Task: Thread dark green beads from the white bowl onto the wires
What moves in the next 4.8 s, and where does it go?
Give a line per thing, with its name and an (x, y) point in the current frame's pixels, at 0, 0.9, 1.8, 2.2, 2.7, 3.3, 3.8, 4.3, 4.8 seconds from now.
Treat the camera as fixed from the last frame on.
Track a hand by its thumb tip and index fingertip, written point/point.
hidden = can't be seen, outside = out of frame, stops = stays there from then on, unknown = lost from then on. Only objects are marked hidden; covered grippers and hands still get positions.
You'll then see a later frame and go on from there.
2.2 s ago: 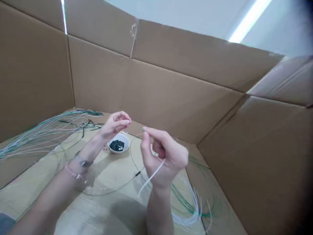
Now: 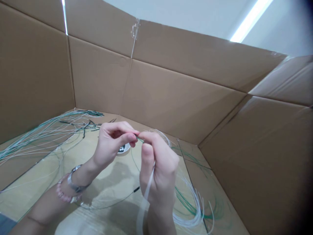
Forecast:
green and white wire pair with beads: (136, 189) (136, 180) (137, 181) (136, 181) (137, 182) (136, 180) (136, 181) (136, 182) (134, 175)
dark green bead: (136, 136) (134, 136) (134, 135) (133, 136) (134, 139) (134, 143) (134, 142) (134, 142) hidden
left hand: (135, 133)/(136, 134) (133, 134)/(135, 133) (136, 135)/(138, 132) (135, 137)/(138, 132) (134, 138)/(140, 136) (136, 143)/(139, 139) (137, 144)/(139, 139) (137, 141)/(140, 140) (134, 136)/(138, 133)
right hand: (142, 142)/(134, 139) (143, 133)/(139, 136) (140, 138)/(136, 140) (137, 137)/(135, 138) (140, 137)/(139, 142) (141, 141)/(137, 145) (142, 141)/(139, 145) (140, 140)/(138, 146) (141, 139)/(138, 136)

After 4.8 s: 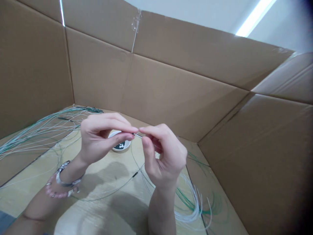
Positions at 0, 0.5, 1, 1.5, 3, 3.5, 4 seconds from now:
green and white wire pair with beads: (135, 174) (134, 176) (132, 179) (126, 178) (111, 175) (114, 192) (114, 193)
dark green bead: hidden hidden hidden hidden (114, 171) (118, 187) (119, 188)
left hand: (135, 134)/(140, 130) (137, 129)/(140, 127) (137, 123)/(138, 123) (135, 115)/(131, 116) (129, 123)/(128, 123) (101, 129)/(98, 129) (101, 132)/(100, 131)
right hand: (143, 136)/(140, 134) (141, 127)/(140, 133) (136, 122)/(131, 135) (131, 114)/(129, 116) (127, 114)/(125, 118) (127, 117)/(129, 122) (127, 118)/(128, 121)

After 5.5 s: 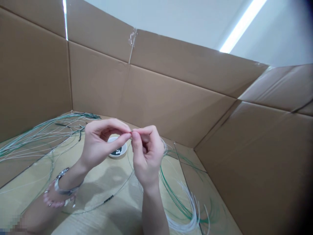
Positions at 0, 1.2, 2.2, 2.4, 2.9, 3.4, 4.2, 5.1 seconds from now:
green and white wire pair with beads: (110, 198) (104, 201) (107, 195) (107, 195) (107, 195) (107, 196) (106, 200) (103, 205)
left hand: (130, 134)/(130, 133) (126, 130)/(126, 130) (131, 137)/(126, 134) (131, 140)/(126, 136) (132, 141)/(128, 136) (131, 143)/(131, 139) (130, 137)/(128, 136) (129, 136)/(127, 135)
right hand: (132, 134)/(133, 136) (130, 134)/(130, 134) (134, 143)/(137, 142) (134, 144)/(135, 143) (134, 143)/(135, 143) (133, 143)/(133, 144) (132, 141)/(132, 138) (134, 143)/(134, 138)

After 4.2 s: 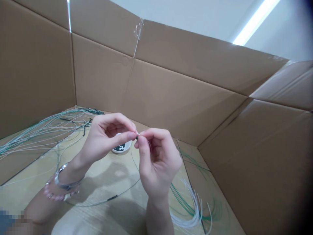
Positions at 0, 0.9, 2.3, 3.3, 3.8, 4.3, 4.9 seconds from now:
green and white wire pair with beads: (113, 198) (111, 203) (112, 202) (111, 203) (113, 184) (115, 171) (114, 158)
left hand: (136, 135)/(135, 133) (136, 133)/(134, 132) (139, 135)/(137, 135) (132, 132)/(137, 130) (96, 94)/(97, 95) (72, 84)/(70, 82) (120, 138)/(122, 133)
right hand: (139, 138)/(139, 136) (141, 140)/(142, 136) (141, 141)/(139, 144) (136, 137)/(134, 135) (130, 147)/(129, 149) (127, 156)/(125, 156) (121, 140)/(121, 140)

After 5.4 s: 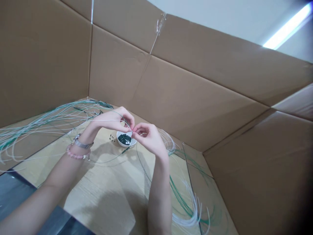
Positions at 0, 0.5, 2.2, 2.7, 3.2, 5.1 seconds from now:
green and white wire pair with beads: (126, 150) (129, 150) (127, 158) (127, 154) (134, 155) (139, 167)
dark green bead: hidden hidden (132, 154) (129, 151) (147, 149) (157, 168)
left hand: (128, 130)/(130, 131) (131, 128)/(131, 131) (131, 101)/(129, 98) (109, 166)/(109, 160) (114, 160)/(117, 167) (114, 160)/(97, 170)
right hand: (132, 133)/(131, 134) (134, 133)/(134, 134) (138, 118)/(142, 125) (166, 112)/(164, 127) (199, 127)/(195, 141) (269, 168)/(232, 163)

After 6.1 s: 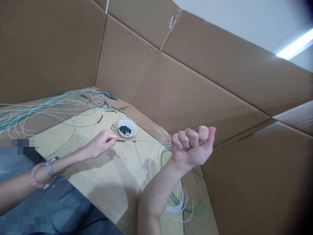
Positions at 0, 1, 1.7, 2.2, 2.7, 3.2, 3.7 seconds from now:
green and white wire pair with beads: (130, 141) (121, 165) (121, 166) (122, 163) (134, 155) (137, 153) (137, 153)
left hand: (117, 139)/(107, 142) (115, 144)/(109, 143) (117, 126)/(116, 125) (128, 112)/(126, 114) (154, 103)/(153, 103) (155, 112)/(152, 113) (158, 115)/(153, 116)
right hand: (216, 126)/(200, 142) (138, 117)/(138, 118) (145, 108)/(139, 116) (151, 107)/(146, 113) (164, 122)/(165, 119) (163, 128)/(166, 125) (164, 126)/(164, 126)

